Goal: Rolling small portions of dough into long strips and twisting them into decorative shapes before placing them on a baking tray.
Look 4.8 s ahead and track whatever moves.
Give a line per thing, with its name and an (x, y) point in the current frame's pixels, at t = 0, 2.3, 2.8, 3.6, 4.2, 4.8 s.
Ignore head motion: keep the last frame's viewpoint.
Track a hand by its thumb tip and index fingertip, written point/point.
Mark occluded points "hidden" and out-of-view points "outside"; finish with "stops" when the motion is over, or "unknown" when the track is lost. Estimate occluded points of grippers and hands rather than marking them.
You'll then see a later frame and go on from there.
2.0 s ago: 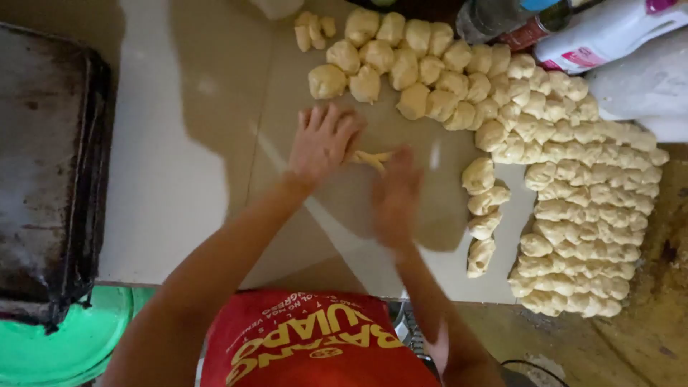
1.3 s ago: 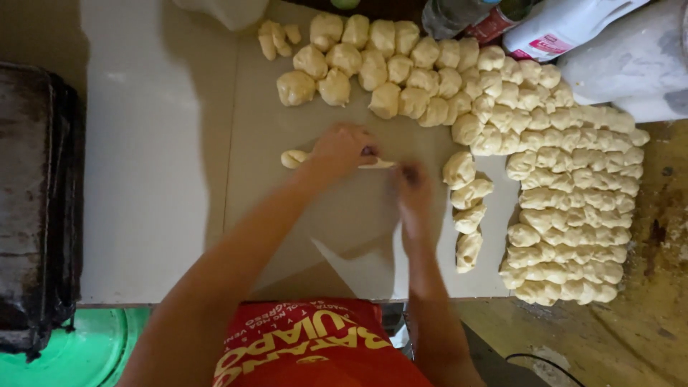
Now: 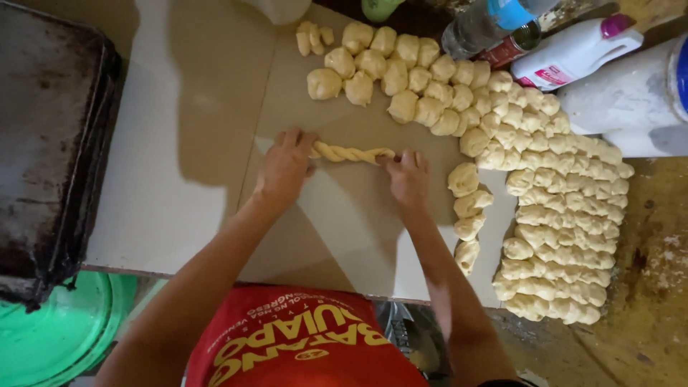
pale dough piece: (469, 227) (478, 231) (300, 247) (326, 199) (303, 222) (310, 182)
right hand: (395, 164)/(379, 162) (477, 229)/(483, 232) (275, 262)/(322, 236) (318, 215)/(353, 171) (339, 270)/(360, 236) (337, 207)/(361, 168)

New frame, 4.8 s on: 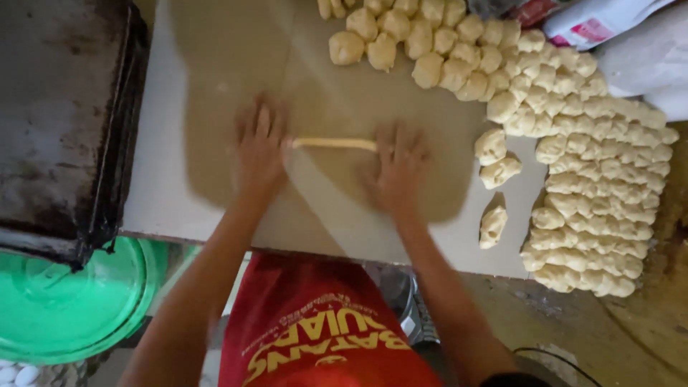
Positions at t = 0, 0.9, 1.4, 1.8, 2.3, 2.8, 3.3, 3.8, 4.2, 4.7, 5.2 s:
pale dough piece: (331, 143) (339, 165) (341, 161) (327, 202) (336, 190) (342, 196) (341, 167) (352, 166) (328, 207) (350, 206) (344, 214)
left hand: (285, 148)/(288, 119) (264, 143)/(253, 110) (263, 133)/(244, 101) (346, 243)/(352, 217) (296, 199)/(273, 164) (258, 193)/(238, 176) (331, 174)/(319, 138) (257, 145)/(241, 114) (331, 235)/(340, 210) (264, 169)/(253, 140) (361, 230)/(368, 204)
right hand: (358, 169)/(382, 127) (408, 142)/(453, 119) (416, 140)/(446, 116) (334, 264)/(348, 216) (396, 222)/(424, 199) (403, 248)/(430, 219) (384, 164)/(423, 139) (436, 178)/(459, 152) (357, 243)/(375, 205) (448, 192)/(476, 174) (453, 259)/(474, 243)

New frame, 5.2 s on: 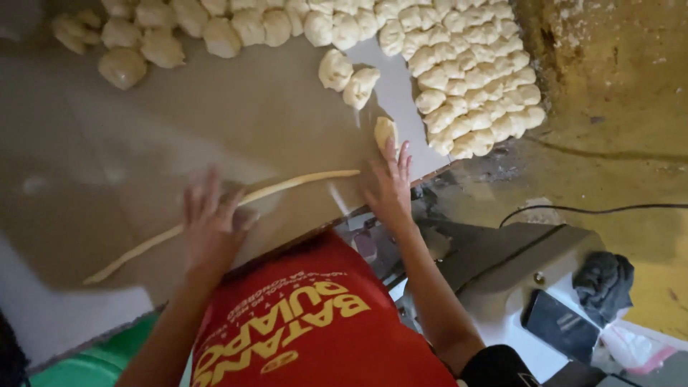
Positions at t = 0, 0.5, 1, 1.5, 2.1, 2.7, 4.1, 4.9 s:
pale dough piece: (220, 210) (279, 188) (236, 207) (231, 198) (210, 143) (203, 109) (216, 105) outside
left hand: (250, 214)/(237, 187) (249, 235)/(237, 216) (199, 220)/(186, 226) (189, 194)/(169, 195) (135, 101)/(126, 103) (177, 46)/(170, 47) (187, 135)/(175, 111) outside
right hand: (360, 186)/(367, 160) (393, 133)/(398, 116) (296, 162)/(300, 154) (221, 227)/(204, 191) (229, 179)/(224, 136) (209, 92)/(216, 46) (272, 83)/(253, 84) outside

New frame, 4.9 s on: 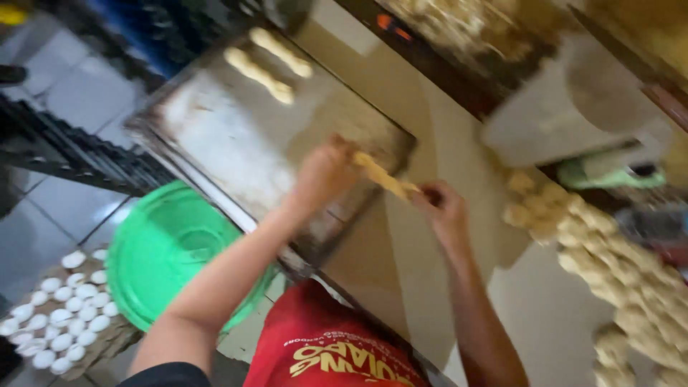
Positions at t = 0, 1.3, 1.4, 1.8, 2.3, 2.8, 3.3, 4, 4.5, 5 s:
pale dough piece: (615, 377) (619, 375) outside (518, 364) (493, 309) (498, 293) (479, 327) (459, 340) (482, 292) (486, 307)
right hand: (410, 193)/(420, 188) (610, 378)/(621, 386) outside outside (463, 291)/(511, 287) (483, 300)/(525, 277) (530, 317)/(556, 302) (486, 384)/(520, 366) (534, 311)/(575, 310) (543, 310)/(569, 305)

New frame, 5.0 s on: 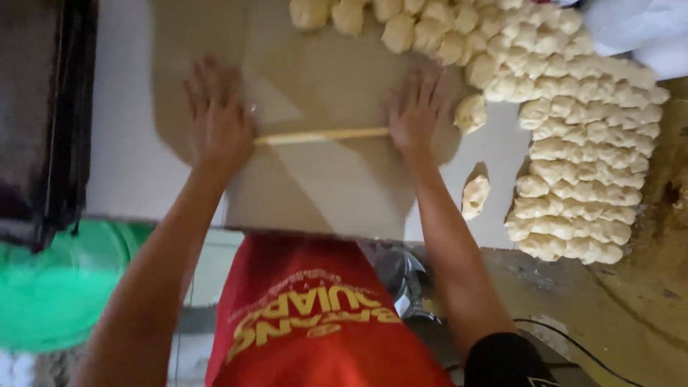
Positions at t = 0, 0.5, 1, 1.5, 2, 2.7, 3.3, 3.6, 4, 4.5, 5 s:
pale dough piece: (320, 135) (309, 161) (309, 164) (302, 172) (308, 152) (309, 153) (302, 177) (326, 186) (363, 194) (305, 183) (308, 142)
left hand: (256, 114)/(242, 83) (320, 185)/(327, 154) (279, 171)/(251, 133) (262, 184)/(253, 151) (294, 155)/(273, 122) (217, 108)/(199, 73) (329, 196)/(338, 172) (345, 204)/(342, 177) (332, 218)/(326, 193) (262, 173)/(252, 167) (274, 104)/(265, 73)
right hand: (387, 104)/(410, 81) (315, 206)/(331, 162) (365, 201)/(400, 165) (366, 229)/(386, 196) (345, 186)/(389, 154) (400, 151)/(441, 125) (418, 215)/(434, 207) (465, 213)/(474, 204) (443, 187)/(452, 179) (367, 178)/(374, 164) (295, 108)/(320, 67)

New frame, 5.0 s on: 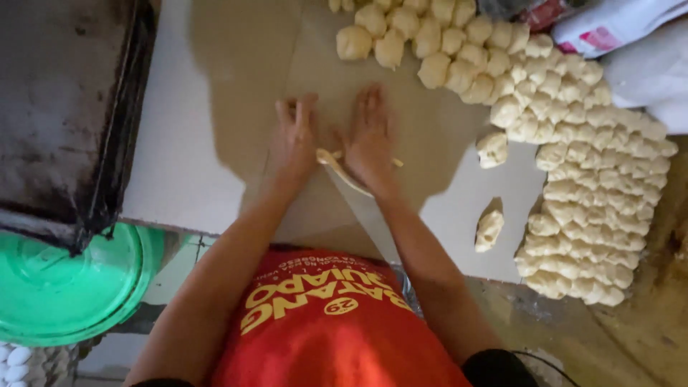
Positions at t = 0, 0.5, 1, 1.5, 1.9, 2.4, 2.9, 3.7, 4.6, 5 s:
pale dough piece: (342, 166) (356, 144) (374, 118) (378, 119) (370, 116) (381, 118) (373, 112) outside outside hidden
left hand: (314, 128)/(311, 99) (335, 94)/(341, 77) (385, 67)/(379, 63) (414, 127)/(401, 121) (407, 127)/(397, 112) (352, 111)/(366, 85) (347, 115)/(343, 101) outside outside (206, 196)/(206, 188)
right hand: (333, 133)/(362, 98) (336, 171)/(372, 132) (391, 113)/(425, 86) (426, 138)/(433, 135) (403, 137)/(401, 126) (418, 142)/(412, 129) (398, 120)/(407, 110) outside (424, 157)/(451, 141) (489, 139)/(493, 141)

